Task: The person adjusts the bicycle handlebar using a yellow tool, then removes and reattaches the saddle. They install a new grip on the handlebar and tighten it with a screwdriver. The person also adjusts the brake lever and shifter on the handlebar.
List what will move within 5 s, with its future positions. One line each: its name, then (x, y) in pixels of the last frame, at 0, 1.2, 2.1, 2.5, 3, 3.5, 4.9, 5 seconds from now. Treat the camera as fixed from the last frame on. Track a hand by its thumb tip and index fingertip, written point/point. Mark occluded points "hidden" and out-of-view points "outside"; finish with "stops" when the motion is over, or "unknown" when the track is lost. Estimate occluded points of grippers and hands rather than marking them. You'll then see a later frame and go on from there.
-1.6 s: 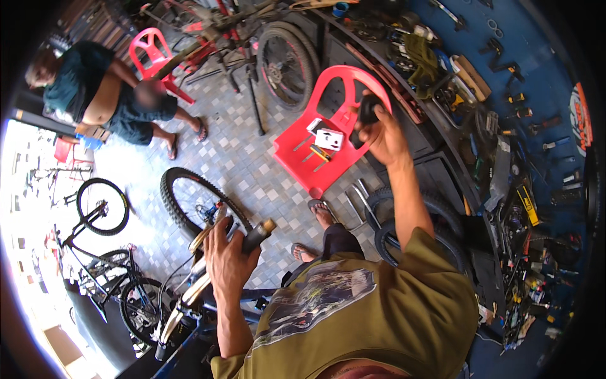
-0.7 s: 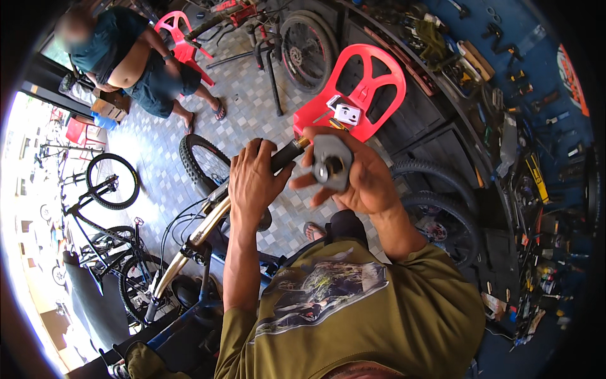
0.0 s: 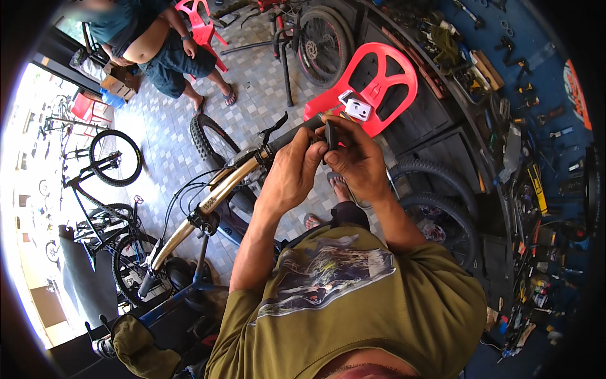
black bar-end cap: (330, 136) (328, 143) (344, 140) (358, 113) (346, 103) (344, 109) (343, 114) (343, 115)
blue mountain bike with gold handlebar: (204, 218) (204, 218) (204, 218) (211, 217) (211, 214) (208, 210) (203, 203) (202, 203)
left hand: (322, 140)/(319, 148) (332, 151)/(317, 148) (322, 193)/(335, 165) (279, 154)/(271, 137) (271, 164)/(251, 140) (272, 165)/(253, 141) (282, 167)/(253, 143) (279, 170)/(251, 144)
right hand: (328, 159)/(329, 119) (327, 168)/(335, 119) (341, 160)/(356, 116) (368, 119)/(366, 98) (349, 123)/(342, 87) (348, 131)/(337, 92) (357, 128)/(341, 98) (366, 103)/(339, 98)

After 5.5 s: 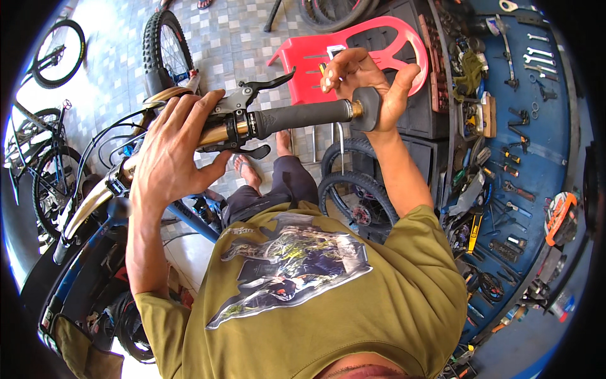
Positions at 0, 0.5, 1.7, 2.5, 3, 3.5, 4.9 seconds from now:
black bar-end cap: (366, 108) (365, 113) (366, 109) (354, 85) (328, 88) (333, 86) (327, 49)
blue mountain bike with gold handlebar: (121, 184) (119, 179) (129, 171) (117, 168) (109, 179) (114, 184) (116, 180)
left hand: (224, 151)/(217, 91) (249, 163)/(211, 112) (257, 181)/(224, 122) (241, 143)/(202, 87) (227, 137)/(189, 94) (237, 125)/(210, 64) (283, 76)/(268, 24)
right hand: (426, 72)/(339, 64) (423, 70)/(328, 70) (415, 94)/(335, 106) (408, 65)/(336, 37) (316, 123)/(322, 57) (319, 120)/(324, 54) (316, 81)/(327, 15)

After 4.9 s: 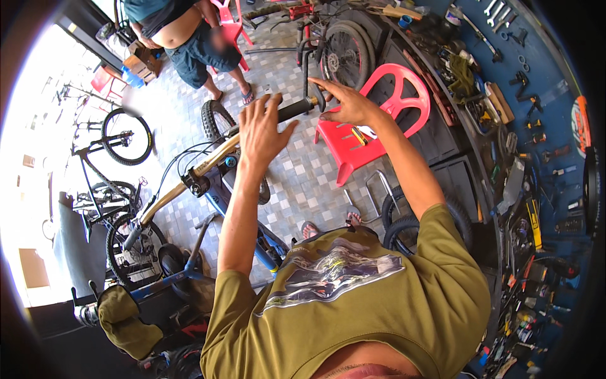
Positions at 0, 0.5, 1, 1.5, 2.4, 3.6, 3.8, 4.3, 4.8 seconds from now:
black bar-end cap: (319, 99) (311, 102) (293, 107) (286, 112) (306, 103) (304, 96) (302, 101) (288, 117) (286, 118)
blue mountain bike with gold handlebar: (197, 181) (199, 181) (221, 159) (245, 144) (226, 129) (217, 121) (223, 115) (248, 101) (249, 97)
blue T-handle hex key: hidden hidden hidden hidden (394, 84) (328, 88) (328, 93) (342, 94) (329, 98)
left hand: (298, 122)/(278, 93) (319, 119)/(303, 91) (298, 124)/(292, 93) (295, 127)/(286, 95) (314, 119)/(302, 89) (312, 112)/(300, 83) (309, 117)/(298, 86) (296, 134)/(285, 98) (298, 137)/(280, 102)
right hand: (322, 121)/(309, 78) (361, 167)/(370, 137) (431, 142)/(435, 134) (477, 126)/(479, 125) (407, 78)/(401, 75) (331, 93)/(323, 79) (334, 98)/(325, 86) (349, 100)/(342, 86) (335, 107)/(328, 87)

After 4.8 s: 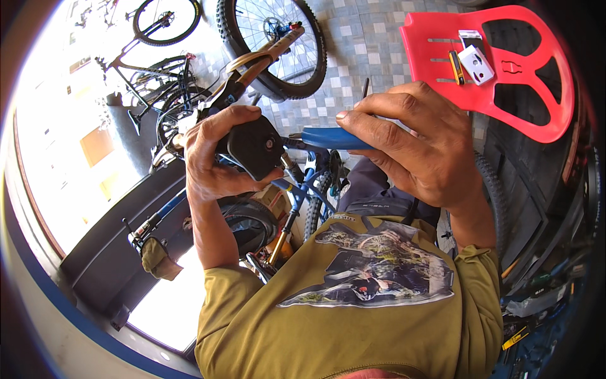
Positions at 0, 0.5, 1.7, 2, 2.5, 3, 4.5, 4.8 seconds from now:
black bar-end cap: (257, 147) (264, 144) (309, 120) (303, 118) (315, 116) (334, 118) (348, 105) (365, 100)
blue mountain bike with gold handlebar: (178, 147) (176, 154) (166, 173) (165, 174) (167, 173) (169, 172) (172, 169) (175, 163)
blue T-handle hex key: (339, 138) (322, 143) (383, 106) (376, 105) (380, 116) (402, 109) (404, 105) (413, 103)
left hand: (281, 172)/(245, 113) (285, 165)/(258, 104) (317, 148)/(303, 72) (317, 146)/(300, 72) (327, 144)/(315, 65) (342, 145)/(332, 71) (362, 146)/(346, 51) (371, 137)/(362, 54)
right hand: (355, 149)/(339, 115) (349, 152)/(321, 124) (397, 122)/(383, 88) (381, 114)/(373, 88) (372, 128)/(362, 69) (408, 121)/(378, 90) (414, 117)/(393, 89) (422, 118)/(404, 92)

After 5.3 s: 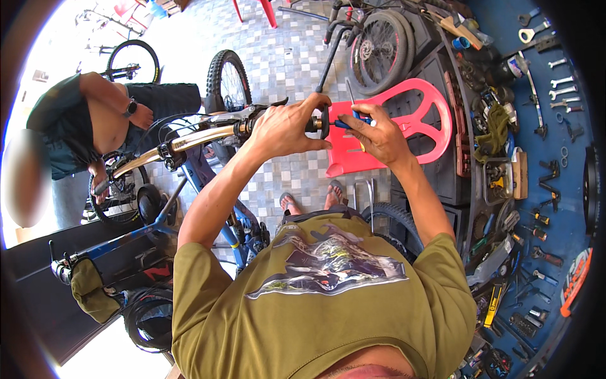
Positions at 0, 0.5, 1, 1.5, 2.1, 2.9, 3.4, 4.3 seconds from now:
blue mountain bike with gold handlebar: (172, 153) (168, 153) (166, 154) (164, 150) (167, 150) (167, 149) (167, 149) (186, 137)
blue T-handle hex key: (350, 121) (346, 121) (337, 122) (337, 118) (340, 121) (337, 119) (338, 120) (356, 130)
left hand: (327, 145)/(325, 104) (320, 144)/(319, 104) (317, 142)/(316, 103) (308, 137)/(304, 101) (280, 133)/(271, 117) (258, 194)/(255, 208) (234, 197)/(264, 221) (334, 97)/(344, 115)
right hand: (353, 133)/(340, 117) (347, 132)/(333, 116) (339, 129)/(336, 115) (338, 125)/(337, 111) (340, 126)/(339, 112) (338, 124)/(337, 111) (338, 126)/(338, 113) (353, 130)/(359, 121)

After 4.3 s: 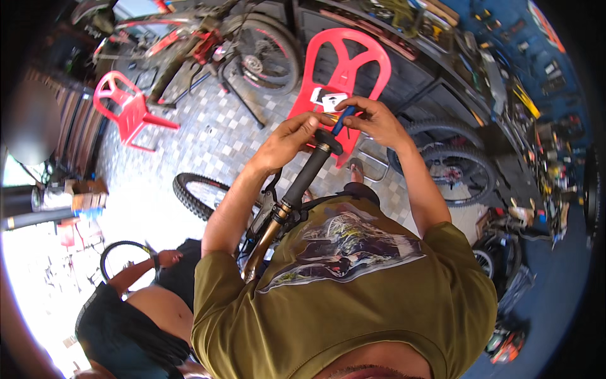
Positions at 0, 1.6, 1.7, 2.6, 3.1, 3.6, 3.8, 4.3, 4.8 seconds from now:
black bar-end cap: (329, 142) (334, 157) (334, 158) (333, 160) stops
blue mountain bike with gold handlebar: (248, 265) (258, 249) stops
blue T-handle hex key: (345, 118) (345, 133) (344, 134) (345, 138) (347, 137) (345, 140) (345, 136) (349, 137) (346, 141)
left hand: (313, 116)/(327, 120) (329, 136)/(340, 138) stops
right hand: (344, 121)/(338, 111) (351, 125)/(343, 123) (349, 125)/(343, 124) (352, 141)/(343, 126) (337, 140)/(334, 126) (351, 148)/(339, 136) (346, 145)/(341, 131) (358, 141)/(345, 129) (357, 140)/(347, 131)

